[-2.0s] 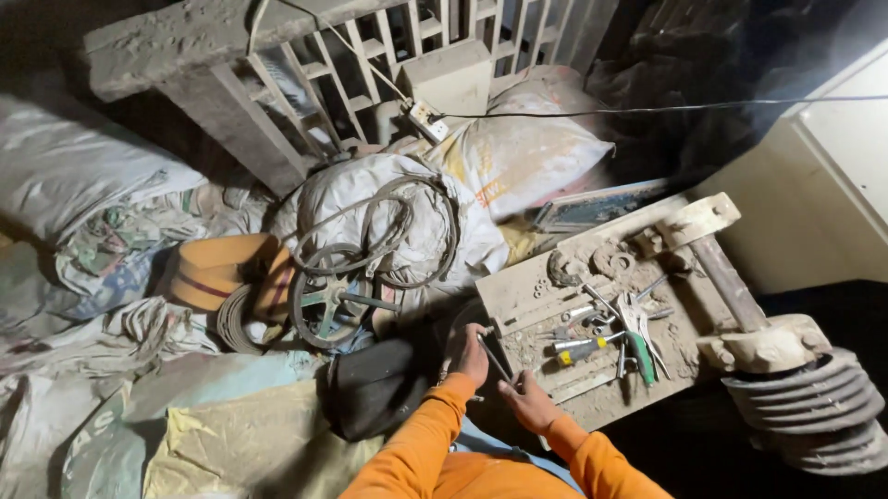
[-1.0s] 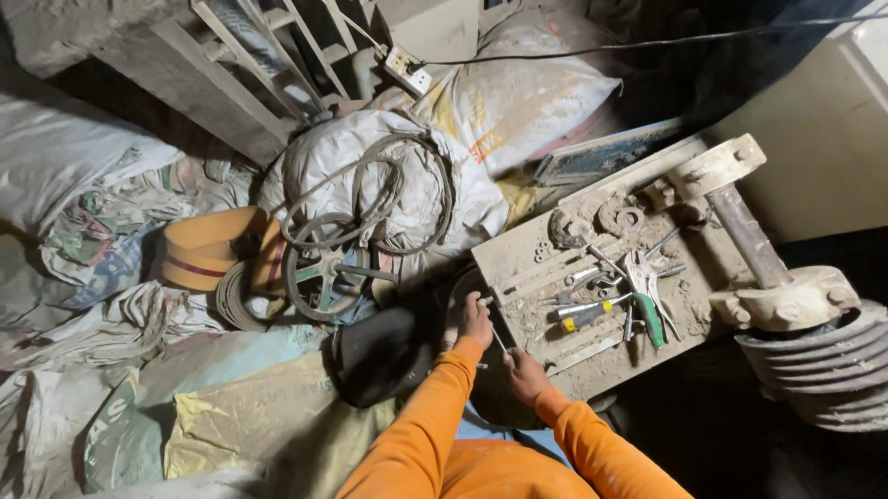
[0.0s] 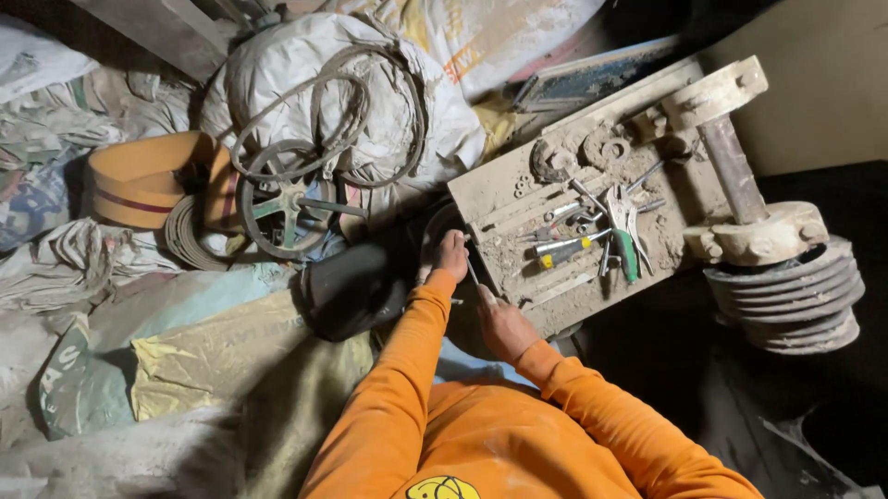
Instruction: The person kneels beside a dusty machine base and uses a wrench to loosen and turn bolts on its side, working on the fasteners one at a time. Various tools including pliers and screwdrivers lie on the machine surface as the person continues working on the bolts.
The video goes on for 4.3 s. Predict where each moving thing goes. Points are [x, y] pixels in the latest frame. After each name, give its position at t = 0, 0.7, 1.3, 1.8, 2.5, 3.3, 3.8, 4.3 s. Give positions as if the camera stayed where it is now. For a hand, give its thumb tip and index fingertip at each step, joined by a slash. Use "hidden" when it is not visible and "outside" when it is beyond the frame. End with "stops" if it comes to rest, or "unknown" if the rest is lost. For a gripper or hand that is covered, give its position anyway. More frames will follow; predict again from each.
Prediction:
metal ring wrench: [475, 276] [444, 214] [453, 269] [477, 283] [475, 261] [432, 208] [452, 236] [471, 263]
left hand: [459, 232]/[464, 238] [458, 241]/[466, 251] [443, 238]/[448, 241] [464, 246]/[456, 230] [464, 234]/[466, 226] [477, 212]/[491, 216] [458, 213]/[474, 211] [454, 237]/[446, 223]
right hand: [483, 314]/[484, 287] [439, 193]/[443, 192] [465, 301]/[458, 280] [478, 319]/[490, 312] [482, 292]/[485, 283] [420, 168]/[420, 165] [432, 194]/[412, 172] [476, 294]/[484, 283]

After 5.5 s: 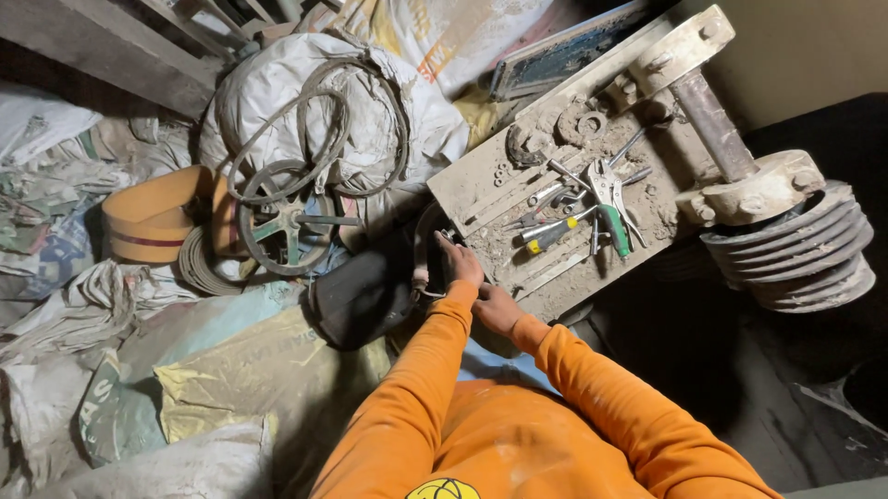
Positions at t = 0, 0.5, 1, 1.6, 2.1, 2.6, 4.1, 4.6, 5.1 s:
metal ring wrench: [463, 263] [460, 270] [475, 272] [475, 275] [461, 227] [452, 237] [455, 265] [462, 263] [468, 262]
left hand: [464, 245]/[435, 231] [443, 235]/[444, 226] [457, 225]/[461, 226] [459, 211]/[453, 215] [458, 204]/[463, 219] [455, 221]/[460, 229] [427, 219]/[434, 228] [450, 219]/[468, 223] [451, 214]/[450, 222]
right hand: [466, 299]/[468, 291] [466, 307]/[468, 275] [482, 304]/[481, 278] [481, 302]/[486, 304] [452, 237]/[450, 214] [424, 260]/[431, 261] [471, 293]/[471, 283] [442, 221]/[443, 213] [480, 295]/[482, 287]

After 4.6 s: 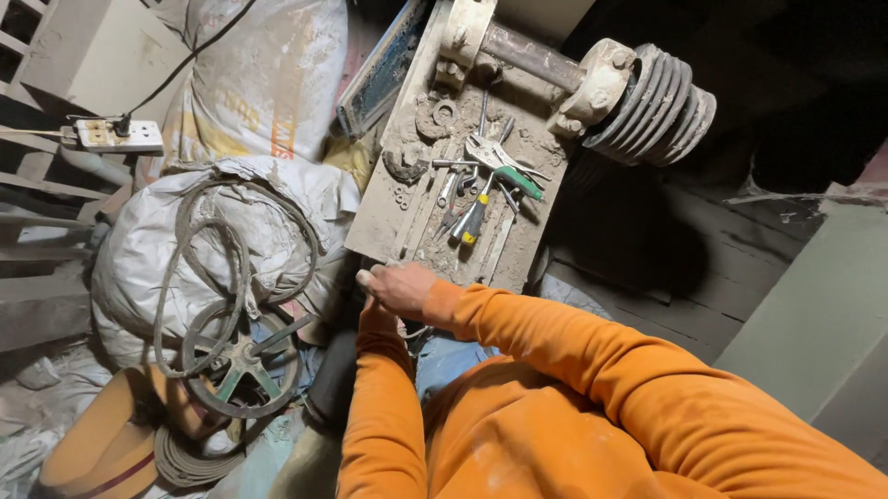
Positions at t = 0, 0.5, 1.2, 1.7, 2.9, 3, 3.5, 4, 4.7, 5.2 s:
metal ring wrench: [421, 308] [426, 303] [419, 306] hidden [432, 313] [428, 307] [425, 307] [421, 307] [444, 303] [400, 284]
left hand: [386, 277]/[404, 271] [385, 271]/[388, 278] [390, 278]/[388, 279] [364, 284]/[379, 284] [406, 278]/[393, 275] [413, 277]/[395, 271] [392, 268]/[408, 265] [383, 269]/[389, 264] [401, 273]/[396, 269] [387, 269]/[402, 274]
right hand: [378, 289]/[374, 281] [454, 325]/[451, 317] [443, 332]/[448, 330] [338, 290]/[340, 283] [458, 338]/[445, 333] [445, 339]/[438, 334] [367, 294]/[361, 278] [432, 333]/[434, 327] [463, 320]/[465, 311] [416, 311]/[410, 298]

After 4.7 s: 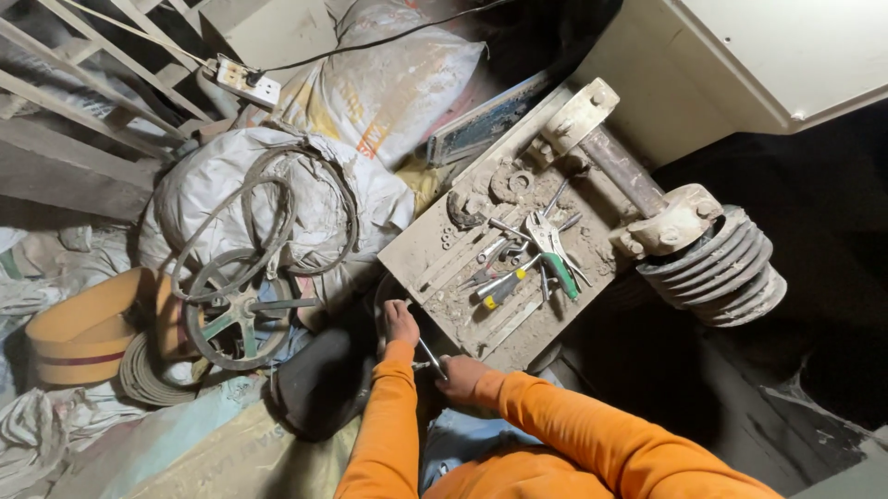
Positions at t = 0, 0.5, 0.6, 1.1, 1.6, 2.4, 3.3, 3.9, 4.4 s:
metal ring wrench: [430, 356] [400, 319] [400, 321] [404, 329] [408, 336] [404, 341] [381, 324] [387, 350] [388, 354]
left hand: [405, 308]/[403, 302] [395, 297]/[406, 307] [397, 297]/[405, 305] [377, 293]/[383, 299] [387, 306]/[382, 298] [379, 294]/[377, 298] [371, 299]/[386, 300] [362, 302]/[358, 306] [369, 300]/[359, 309]
right hand: [439, 383]/[445, 375] [400, 355]/[401, 340] [385, 339]/[385, 320] [326, 305]/[342, 307] [424, 365]/[422, 344] [417, 372]/[415, 359] [379, 358]/[373, 342] [397, 384]/[393, 367] [394, 383]/[394, 354]

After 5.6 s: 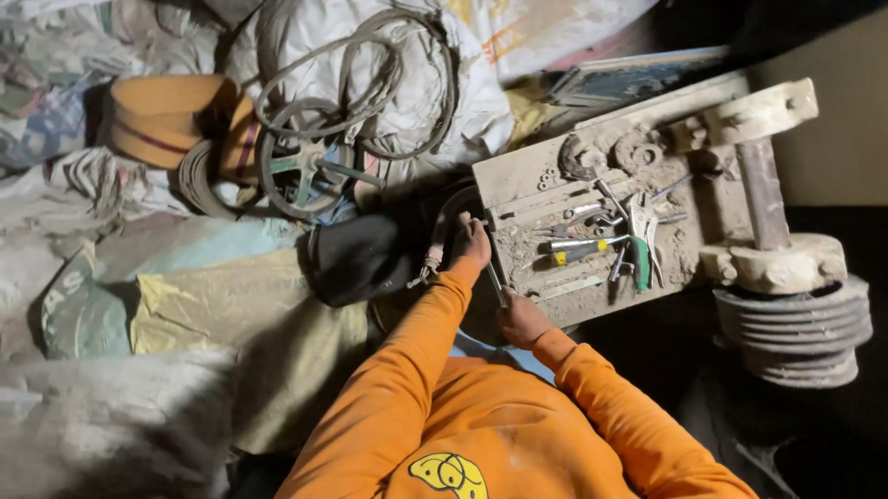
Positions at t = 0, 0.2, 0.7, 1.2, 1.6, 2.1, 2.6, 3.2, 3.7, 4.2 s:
metal ring wrench: [495, 281] [492, 275] [487, 262] [492, 218] [489, 222] [502, 249] [487, 268] [490, 254] [484, 253] [478, 252]
left hand: [473, 217]/[467, 219] [479, 217]/[476, 213] [478, 209]/[472, 208] [470, 264]/[469, 272] [475, 203]/[493, 222] [496, 215]/[478, 200] [483, 219]/[474, 208] [492, 226]/[494, 244] [458, 200]/[478, 208] [475, 217]/[460, 204]
right hand: [499, 309]/[502, 290] [490, 304]/[494, 295] [485, 287]/[491, 279] [510, 208]/[516, 213] [521, 248]/[507, 228] [497, 294]/[502, 282] [487, 301]/[493, 298] [481, 280]/[487, 280] [456, 214]/[452, 192] [471, 290]/[473, 276]

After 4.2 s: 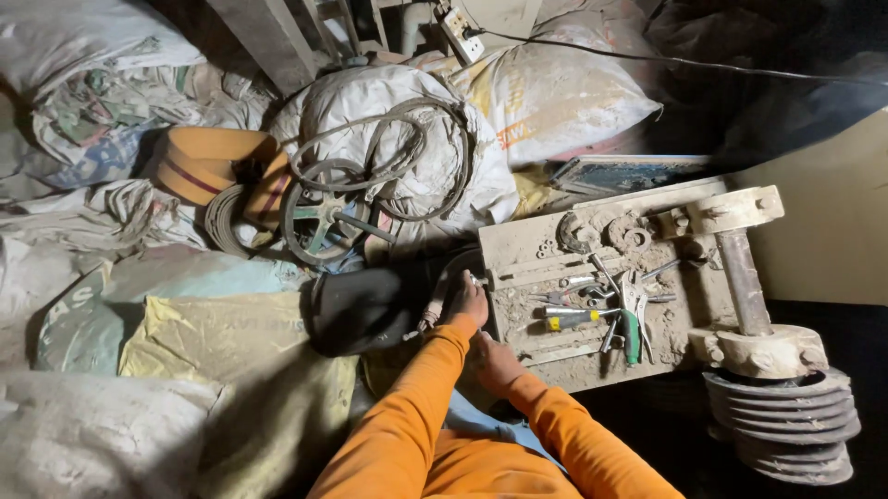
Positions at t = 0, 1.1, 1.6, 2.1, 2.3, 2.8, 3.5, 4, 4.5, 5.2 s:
metal ring wrench: [480, 319] [490, 318] [478, 289] [482, 332] [470, 340] [473, 350] [497, 290] [475, 275] [504, 330] [490, 308]
left hand: [479, 285]/[466, 271] [487, 302]/[484, 298] [482, 274]/[482, 272] [484, 301]/[471, 280] [473, 306]/[461, 289] [477, 307]/[466, 289] [497, 291]/[495, 299] [492, 269]/[493, 278] [496, 271]/[485, 271] [490, 285]/[491, 291]
right hand: [471, 356]/[474, 341] [486, 346]/[492, 338] [471, 306]/[470, 284] [472, 369]/[487, 349] [467, 379]/[482, 350] [462, 383]/[479, 357] [491, 308]/[493, 307] [484, 272]/[492, 268] [507, 363]/[514, 365] [484, 333]/[496, 323]

